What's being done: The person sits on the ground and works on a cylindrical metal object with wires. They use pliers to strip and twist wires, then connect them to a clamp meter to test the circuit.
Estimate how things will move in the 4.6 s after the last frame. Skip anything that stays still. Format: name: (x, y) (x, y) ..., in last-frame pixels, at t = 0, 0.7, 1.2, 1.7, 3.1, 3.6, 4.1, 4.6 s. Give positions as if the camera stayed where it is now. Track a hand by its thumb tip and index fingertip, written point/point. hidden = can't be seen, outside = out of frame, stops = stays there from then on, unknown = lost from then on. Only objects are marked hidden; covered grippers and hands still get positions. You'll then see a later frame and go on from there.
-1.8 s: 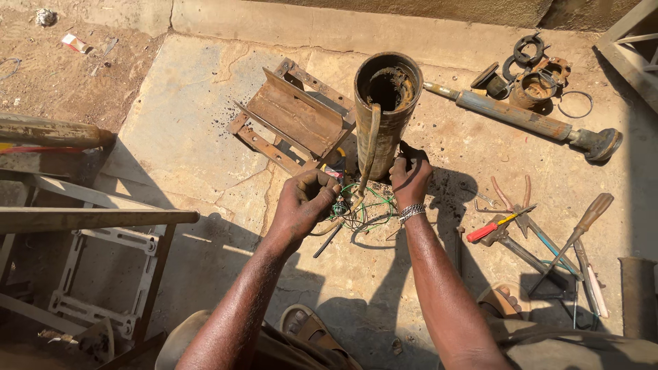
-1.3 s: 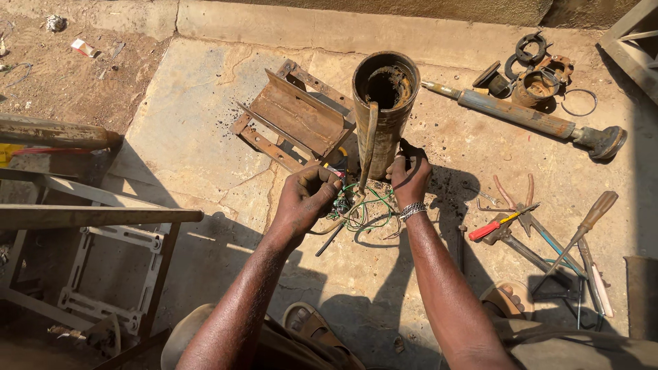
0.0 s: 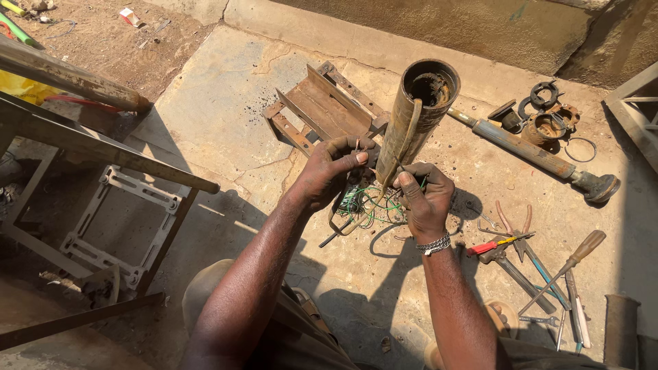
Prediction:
thin green wire: (372, 206) (373, 205) (367, 204) (391, 213) (399, 199) (400, 196) (393, 216) (380, 207)
left hand: (364, 153)/(372, 146) (369, 162)/(372, 151) (370, 162)/(372, 152) (359, 157)/(358, 150) (365, 155)/(365, 146) (364, 156)/(365, 147) (365, 153)/(365, 144) (365, 165)/(368, 149)
right hand: (402, 176)/(404, 173) (395, 180)/(395, 176) (389, 179)/(389, 178) (433, 162)/(429, 150) (444, 147)/(444, 133) (439, 154)/(437, 143) (433, 173)/(430, 161) (414, 165)/(414, 161)

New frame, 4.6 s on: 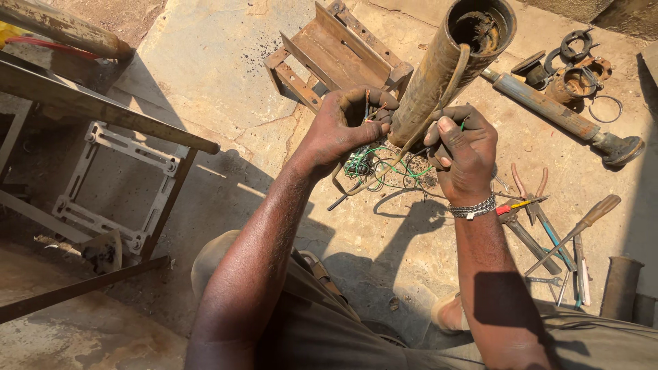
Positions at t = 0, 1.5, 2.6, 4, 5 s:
thin green wire: (399, 170) (415, 176) (411, 156) (406, 177) (399, 174)
thick beige motor cable: (407, 146) (406, 141) (404, 139) (403, 141) (412, 128)
left hand: (388, 124)/(390, 105) (374, 107)/(358, 75) (381, 106)/(362, 69) (388, 121)/(380, 94) (390, 128)/(393, 126)
right hand: (441, 123)/(440, 120) (468, 117)/(467, 103) (475, 96)/(473, 87) (431, 136)/(440, 114) (417, 143)/(415, 135)

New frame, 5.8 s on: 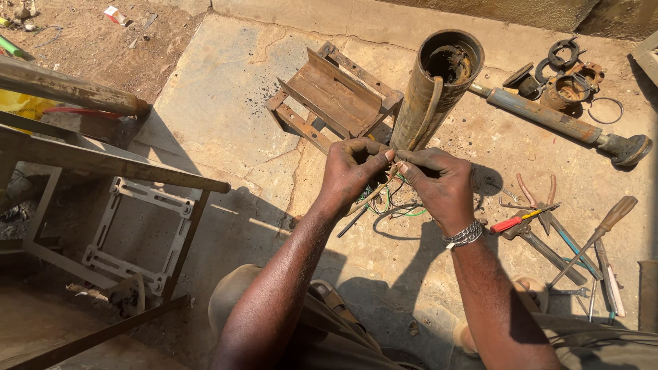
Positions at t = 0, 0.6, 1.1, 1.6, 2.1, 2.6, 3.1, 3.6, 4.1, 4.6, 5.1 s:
thin green wire: (403, 210) (402, 207) (396, 202) (395, 198) (400, 207) (393, 204) (397, 202) (383, 205) (371, 188) (375, 208) (375, 208)
thick beige motor cable: (413, 144) (420, 138) (425, 133) (421, 134) (424, 137) (423, 141) (421, 142) (424, 145) (463, 170) (495, 189) (496, 191)
left hand: (390, 154)/(389, 157) (398, 145)/(396, 148) (405, 147)/(402, 147) (404, 148)/(400, 151) (382, 130)/(384, 135) (394, 139)/(394, 142) (395, 142)/(394, 146) (381, 154)/(379, 158) (374, 197)/(372, 203) (391, 230)/(388, 234) (391, 232)/(388, 237)
right hand: (401, 168)/(400, 154) (407, 163)/(406, 152) (411, 158)/(412, 156) (409, 158)/(414, 158) (405, 160)/(405, 149) (400, 164)/(403, 158) (400, 166)/(405, 163) (388, 175)/(395, 175) (380, 180)/(380, 174) stops

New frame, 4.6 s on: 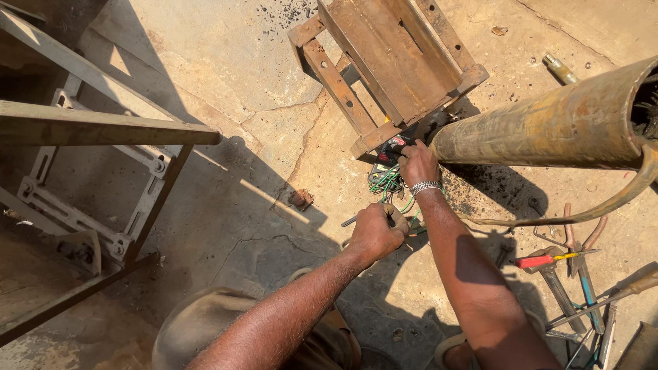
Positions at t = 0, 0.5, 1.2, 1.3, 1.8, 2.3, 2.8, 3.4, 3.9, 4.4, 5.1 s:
thin green wire: (389, 183) (389, 183) (389, 183) (389, 183) (384, 176) (419, 242) (415, 248) (420, 240) (424, 256) (424, 264) (424, 262)
thick beige motor cable: (545, 221) (548, 227) (549, 227) (549, 227) (523, 193) (513, 185) (497, 164) (501, 159) (508, 160) stops
left hand: (405, 225)/(399, 228) (405, 230)/(399, 233) (406, 237)/(399, 239) (406, 237)/(399, 239) (402, 208)/(394, 212) (433, 173)/(425, 176) (446, 181)/(433, 178) (443, 172)/(438, 159) (448, 174)/(435, 162) (450, 177)/(436, 165) (451, 179)/(437, 165)
right hand: (400, 154)/(401, 150) (404, 154)/(403, 150) (403, 155)/(398, 152) (403, 154)/(397, 152) (394, 145)/(401, 136) (435, 174)/(435, 163) (450, 192)/(452, 180) (460, 179)/(462, 165) (456, 179)/(473, 174) (457, 182)/(470, 176) (455, 182)/(466, 176)

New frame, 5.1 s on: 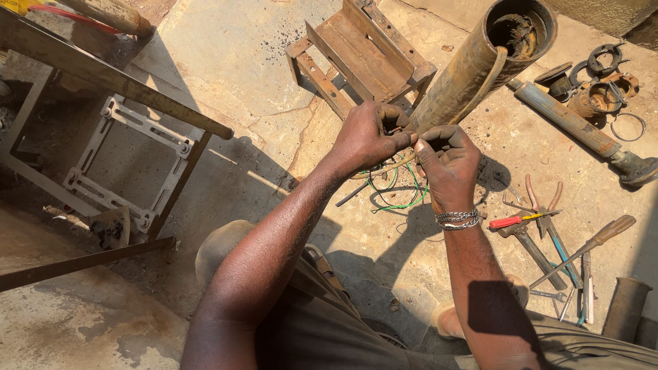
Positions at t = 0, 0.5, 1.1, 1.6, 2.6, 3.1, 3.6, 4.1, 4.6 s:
thin green wire: (399, 201) (397, 202) (397, 192) (389, 192) (401, 179) (404, 179) (402, 179) (426, 168) (421, 158)
thick beige motor cable: (454, 119) (455, 119) (459, 117) (456, 124) (427, 142) (420, 146) (417, 154) (426, 145) (428, 145)
left hand: (413, 139)/(403, 132) (412, 139)/(401, 135) (414, 128)/(410, 124) (425, 138)/(418, 125) (414, 126)/(415, 113) (416, 127)/(412, 127) (410, 121)/(405, 127) stops
right hand: (418, 143)/(426, 137) (417, 143)/(424, 137) (414, 146)/(425, 130) (410, 151)/(418, 137) (440, 139)/(441, 127) (431, 141)/(431, 130) (452, 133)/(433, 118) (500, 109)/(498, 112) (485, 106)/(484, 91)

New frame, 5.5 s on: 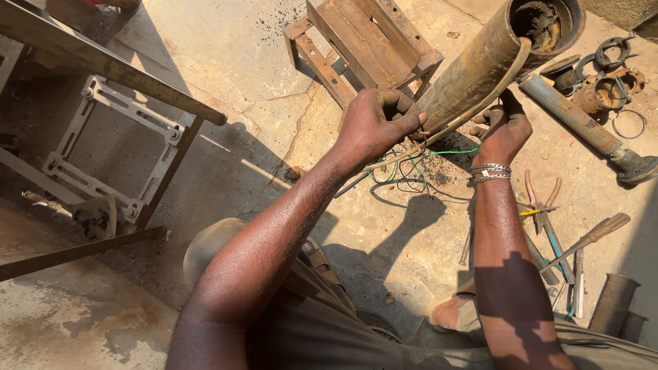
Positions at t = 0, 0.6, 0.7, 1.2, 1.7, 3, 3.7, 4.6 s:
thin green wire: (427, 155) (427, 154) (426, 152) (422, 149) (420, 150) (411, 149) (414, 150) (415, 160)
thick beige motor cable: (437, 136) (437, 137) (436, 137) (433, 138) (431, 138) (428, 137) stops
left hand: (420, 118)/(415, 121) (421, 124)/(411, 128) (420, 125)/(412, 128) (413, 128)/(406, 130) (407, 128)/(398, 133) (398, 132)/(391, 136) (395, 133)/(390, 137) (402, 132)/(395, 136)
right hand: (492, 105)/(496, 81) (482, 110)/(480, 94) (476, 114)/(474, 100) (486, 111)/(494, 84) (474, 111)/(481, 90) (461, 112)/(462, 107) (458, 114)/(459, 105) (446, 127)/(449, 104)

